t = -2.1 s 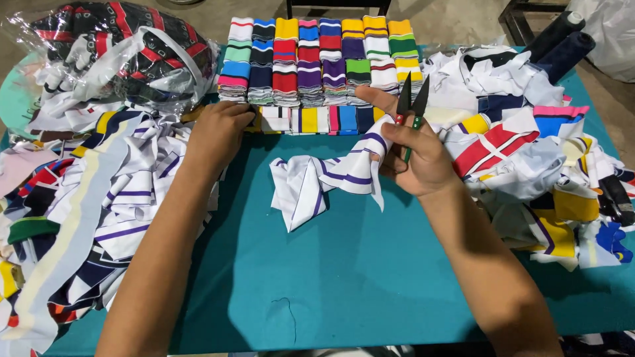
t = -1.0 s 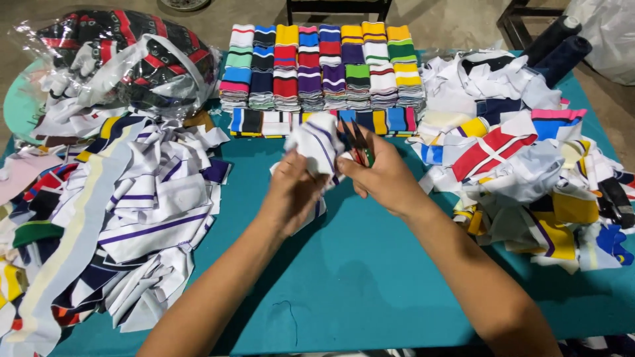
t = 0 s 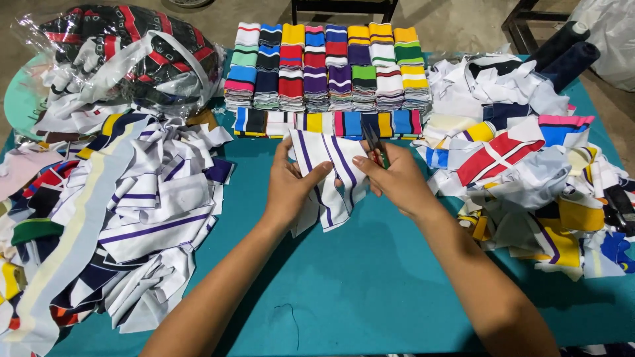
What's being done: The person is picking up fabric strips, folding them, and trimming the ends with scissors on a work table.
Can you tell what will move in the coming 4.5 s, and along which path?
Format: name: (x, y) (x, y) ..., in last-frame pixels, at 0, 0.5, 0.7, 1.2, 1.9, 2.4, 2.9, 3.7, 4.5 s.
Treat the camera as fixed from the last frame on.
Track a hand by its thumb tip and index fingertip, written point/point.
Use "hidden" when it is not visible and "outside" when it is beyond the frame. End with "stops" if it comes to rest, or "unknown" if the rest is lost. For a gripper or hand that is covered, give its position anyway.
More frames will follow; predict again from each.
white fabric strip with purple stripes: (327, 174) (321, 178) (311, 168) (319, 166) stops
left hand: (333, 165)/(300, 134) (325, 163)/(302, 108) (315, 159)/(284, 102) (327, 174)/(305, 116) (331, 180)/(310, 120) (332, 181)/(311, 122) (333, 182)/(311, 121) stops
right hand: (355, 157)/(358, 159) (376, 136)/(361, 144) (360, 151)/(336, 174) (344, 162)/(334, 193) (341, 161)/(336, 192) (339, 161)/(340, 193) (339, 161)/(342, 195) stops

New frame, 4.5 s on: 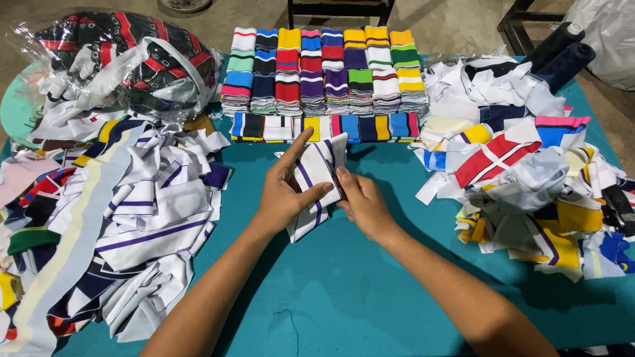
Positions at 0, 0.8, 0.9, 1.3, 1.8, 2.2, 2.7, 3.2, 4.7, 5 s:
left hand: (330, 190)/(308, 130) (337, 196)/(318, 133) (337, 196)/(318, 134) (338, 199)/(319, 134) (340, 201)/(322, 135) (341, 204)/(324, 135) (341, 207)/(326, 137) (343, 210)/(330, 138) (327, 187)/(323, 146) (317, 171)/(323, 152)
right hand: (339, 166)/(342, 201) (337, 167)/(341, 200) (338, 167)/(342, 199) (339, 166)/(342, 200) (339, 166)/(344, 199) (339, 166)/(345, 198) (340, 165)/(344, 199) (341, 166)/(342, 199) (342, 163)/(345, 167) (338, 171)/(339, 165)

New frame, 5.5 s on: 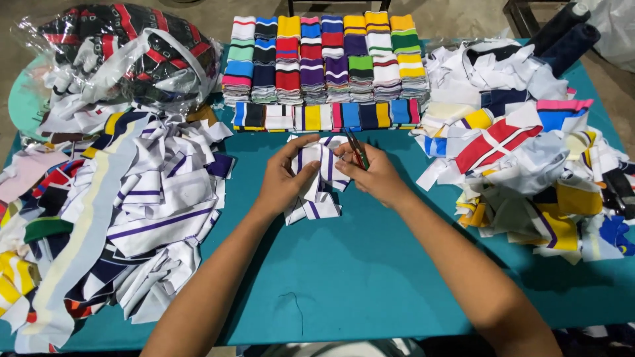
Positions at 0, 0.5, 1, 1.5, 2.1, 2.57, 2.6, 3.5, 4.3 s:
white fabric strip with purple stripes: (323, 169) (319, 169) (323, 172) (326, 179) (326, 184) (321, 174) (320, 173) stops
thread snips with red and green handles: (358, 153) (357, 152) (358, 152) (351, 172) (356, 182) (358, 158) (358, 157) (360, 148) (369, 145)
left hand: (317, 163)/(317, 136) (320, 162)/(319, 137) (321, 163)/(319, 136) (311, 155)/(307, 122) (309, 155)/(308, 190) (302, 145)/(308, 162) (306, 147)/(311, 163) (308, 151)/(308, 139) (323, 166)/(304, 112)
right hand: (337, 165)/(336, 153) (337, 167)/(339, 161) (339, 167)/(340, 157) (334, 195)/(343, 194) (345, 200)/(343, 201) (339, 173)/(335, 163) (338, 172)/(336, 161) (341, 158)/(348, 166) (347, 158)/(344, 143)

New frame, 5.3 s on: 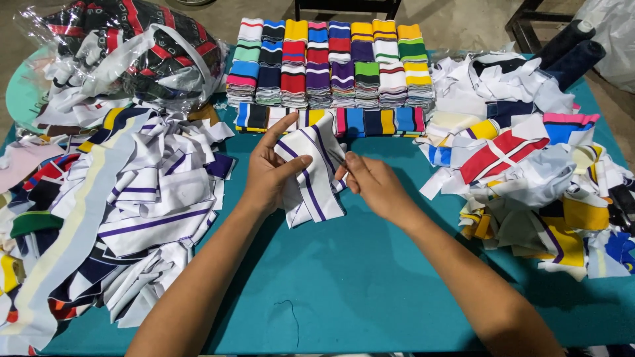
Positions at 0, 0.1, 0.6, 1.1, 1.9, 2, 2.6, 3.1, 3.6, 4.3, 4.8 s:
white fabric strip with purple stripes: (313, 164) (313, 161) (320, 165) (320, 164) (320, 165) (320, 163) (323, 168) (326, 168) stops
left hand: (315, 160)/(296, 114) (318, 165)/(300, 115) (327, 176)/(317, 124) (329, 173)/(321, 127) (332, 177)/(322, 128) (330, 177)/(320, 127) (336, 184)/(328, 131) (339, 187)/(330, 133) (339, 192)/(331, 134) (339, 194)/(330, 133) (341, 200)/(333, 133)
right hand: (352, 149)/(342, 182) (348, 148)/(343, 187) (346, 154)/(340, 185) (343, 155)/(340, 186) (341, 157)/(339, 188) (341, 158)/(339, 189) (338, 155)/(342, 192) (341, 156)/(343, 192) (344, 158)/(345, 192) (344, 158)/(344, 193) (343, 153)/(343, 190)

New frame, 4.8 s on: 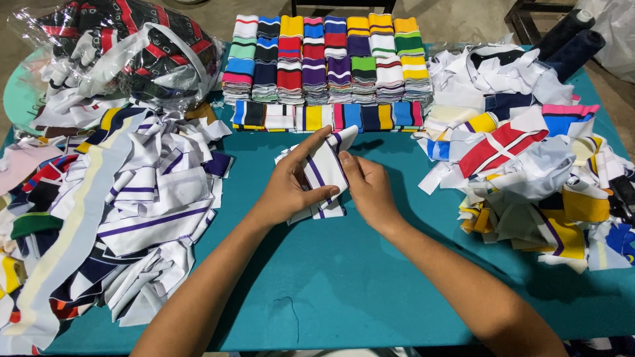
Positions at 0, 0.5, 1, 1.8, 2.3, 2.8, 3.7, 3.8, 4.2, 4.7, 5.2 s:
thread snips with red and green handles: hidden hidden hidden hidden hidden hidden (372, 140) (369, 155) (400, 158) stops
left hand: (339, 196)/(329, 129) (341, 199)/(329, 126) (340, 200)/(328, 125) (342, 202)/(329, 124) (342, 203)/(331, 124) (342, 209)/(330, 121) (326, 171)/(303, 111) (316, 160)/(302, 114) (330, 183)/(328, 131) (323, 155)/(326, 151) (333, 174)/(311, 176)
right hand: (340, 148)/(340, 186) (339, 145)/(338, 184) (339, 146)/(338, 185) (341, 146)/(338, 185) (343, 147)/(342, 186) (342, 147)/(342, 187) (377, 135)/(377, 155) (377, 137)/(379, 149) (345, 154)/(337, 164) (363, 154)/(369, 159) (336, 168)/(341, 134)

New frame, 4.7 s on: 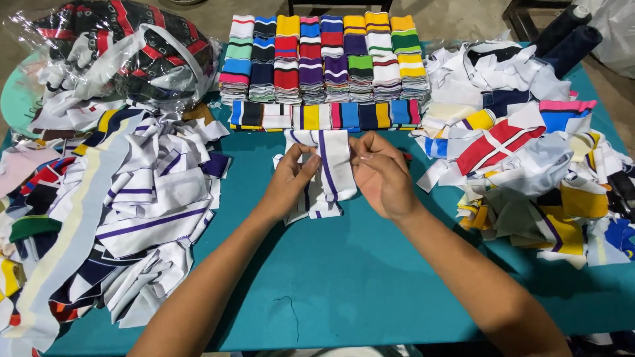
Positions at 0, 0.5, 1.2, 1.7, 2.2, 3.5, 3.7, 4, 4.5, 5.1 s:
white fabric strip with purple stripes: (325, 167) (318, 161) (318, 162) (316, 172) (312, 170) (308, 161) (308, 160) (307, 160) (308, 160) (312, 162)
thread snips with red and green handles: (405, 157) (405, 157) (379, 155) (367, 154) (361, 141) hidden hidden hidden hidden hidden
left hand: (319, 154)/(322, 150) (329, 173)/(308, 176) (317, 166)/(295, 122) (315, 167)/(297, 120) (306, 156)/(287, 108) (320, 163)/(274, 101) (319, 164)/(273, 103) (314, 166)/(270, 103) (322, 170)/(275, 102) (331, 174)/(286, 103)
right hand: (359, 152)/(364, 157) (332, 167)/(337, 133) (352, 147)/(354, 122) (369, 161)/(371, 153) (359, 147)/(353, 150) (332, 157)/(332, 186) stops

